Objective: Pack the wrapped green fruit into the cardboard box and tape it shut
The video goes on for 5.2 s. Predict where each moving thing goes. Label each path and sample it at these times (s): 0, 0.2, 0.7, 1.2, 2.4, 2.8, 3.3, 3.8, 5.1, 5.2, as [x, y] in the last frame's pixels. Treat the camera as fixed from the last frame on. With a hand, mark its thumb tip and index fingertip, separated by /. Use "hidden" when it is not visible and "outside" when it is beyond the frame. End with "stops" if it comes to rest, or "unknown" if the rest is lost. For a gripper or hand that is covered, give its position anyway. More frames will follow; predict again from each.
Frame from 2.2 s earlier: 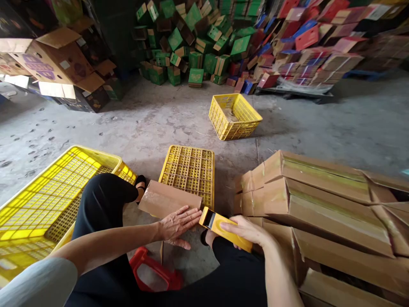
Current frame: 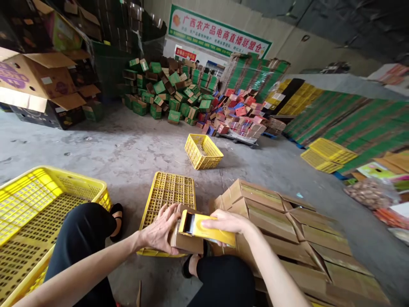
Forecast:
small brown cardboard box: [185, 232] [172, 228] [166, 231] [169, 230] [169, 227] [169, 226] [170, 226] [170, 223] [174, 222] [175, 221]
yellow tape dispenser: [207, 229] [187, 219] [185, 225] [187, 227] [194, 228] [201, 227] [201, 228] [203, 229] [215, 237] [220, 238]
left hand: [176, 254]/[182, 212] [162, 248]/[168, 206] [151, 264]/[159, 227] [149, 259]/[160, 229] [153, 262]/[168, 227] [151, 251]/[167, 224] [159, 263]/[175, 224] [160, 256]/[175, 225] [178, 271]/[193, 231] [177, 271]/[192, 232]
right hand: [200, 224]/[210, 234] [180, 215]/[191, 225] [176, 220]/[188, 228] [176, 224]/[190, 232] [186, 222]/[196, 230] [195, 222]/[203, 232] [194, 224]/[202, 234] [199, 223]/[204, 235] [214, 230]/[216, 239] [218, 231]/[220, 240]

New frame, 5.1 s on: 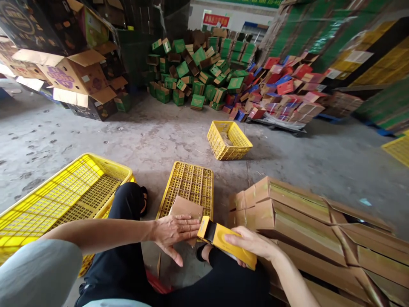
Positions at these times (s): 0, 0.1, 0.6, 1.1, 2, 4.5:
small brown cardboard box: [185, 217] [186, 217] [186, 218] [185, 219] [175, 213] [179, 218]
yellow tape dispenser: [227, 242] [233, 246] [237, 250] [241, 254] [207, 235] [190, 227]
left hand: [184, 265]/[203, 231] [183, 265]/[202, 231] [187, 268]/[208, 236] [187, 261]/[205, 238] [162, 239]/[179, 219] [170, 197]/[169, 184]
right hand: [225, 236]/[229, 244] [229, 238]/[233, 246] [233, 243]/[236, 250] [239, 251]/[241, 257] [206, 234]/[204, 239] [188, 218]/[191, 228]

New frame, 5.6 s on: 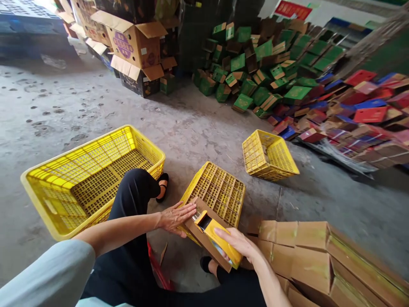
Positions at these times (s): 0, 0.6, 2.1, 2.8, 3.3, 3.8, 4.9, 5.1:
small brown cardboard box: [206, 234] [210, 238] [214, 242] [214, 242] [214, 241] [214, 243] [206, 228] [203, 227]
yellow tape dispenser: [219, 238] [221, 242] [235, 257] [237, 262] [238, 262] [246, 273] [237, 261] [235, 260]
left hand: [184, 238]/[196, 210] [188, 246]/[201, 216] [196, 262]/[212, 229] [197, 266]/[214, 234] [198, 264]/[215, 234] [200, 273]/[219, 242] [190, 236]/[212, 218] [190, 243]/[211, 219]
right hand: [213, 226]/[217, 240] [216, 230]/[219, 243] [233, 245]/[232, 257] [233, 249]/[234, 262] [234, 252]/[237, 266] [241, 258]/[243, 272] [236, 250]/[236, 262] [231, 247]/[231, 260]

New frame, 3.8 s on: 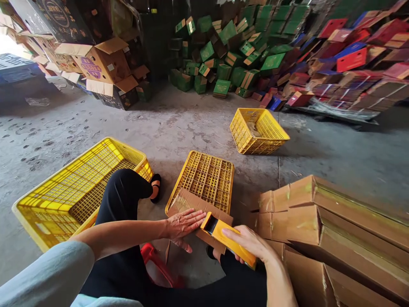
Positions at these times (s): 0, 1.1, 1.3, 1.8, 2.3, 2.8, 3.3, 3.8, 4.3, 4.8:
small brown cardboard box: [199, 221] [192, 210] stops
yellow tape dispenser: [228, 239] [219, 230] [217, 229] [220, 233] [225, 239] [229, 241] [229, 241] [232, 245] [234, 245] [239, 251]
left hand: [190, 253]/[204, 218] [178, 222]/[197, 199] [178, 228]/[195, 199] [185, 240]/[197, 208] [190, 246]/[202, 212] [193, 250]/[205, 215] [196, 259]/[209, 219] [196, 256]/[209, 220] [198, 259]/[211, 222] [200, 263]/[214, 225]
right hand: [220, 226]/[228, 240] [215, 220]/[219, 232] [210, 217]/[214, 231] [215, 223]/[220, 238] [220, 228]/[226, 241] [222, 230]/[228, 245] [221, 234]/[228, 244] [227, 235]/[232, 247] [228, 234]/[233, 245] [233, 240]/[238, 251]

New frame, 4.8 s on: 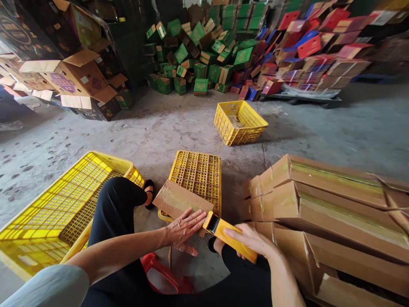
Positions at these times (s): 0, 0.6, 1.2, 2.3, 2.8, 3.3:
left hand: [197, 257]/[206, 218] [197, 255]/[208, 220] [200, 251]/[211, 215] [198, 250]/[211, 219] [198, 250]/[211, 218] [201, 250]/[215, 225]

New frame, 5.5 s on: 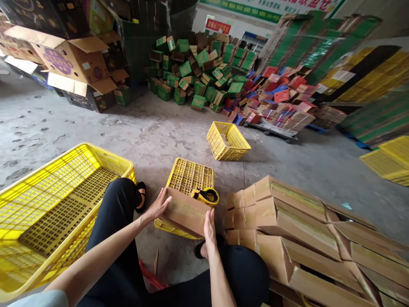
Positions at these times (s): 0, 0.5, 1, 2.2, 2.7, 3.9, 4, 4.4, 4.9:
left hand: [171, 197]/[166, 188] [168, 197]/[165, 188] [169, 205]/[163, 191] [184, 229]/[185, 207] [170, 220]/[169, 204] [184, 219]/[184, 202] [177, 215]/[177, 199] [188, 222]/[188, 205] [177, 213]/[175, 197]
right hand: [209, 210]/[213, 209] [211, 212]/[216, 211] [208, 215]/[213, 211] [173, 226]/[174, 212] [194, 231]/[202, 222] [187, 218]/[189, 205] [196, 221]/[199, 210] [180, 222]/[182, 207] [194, 223]/[203, 213]

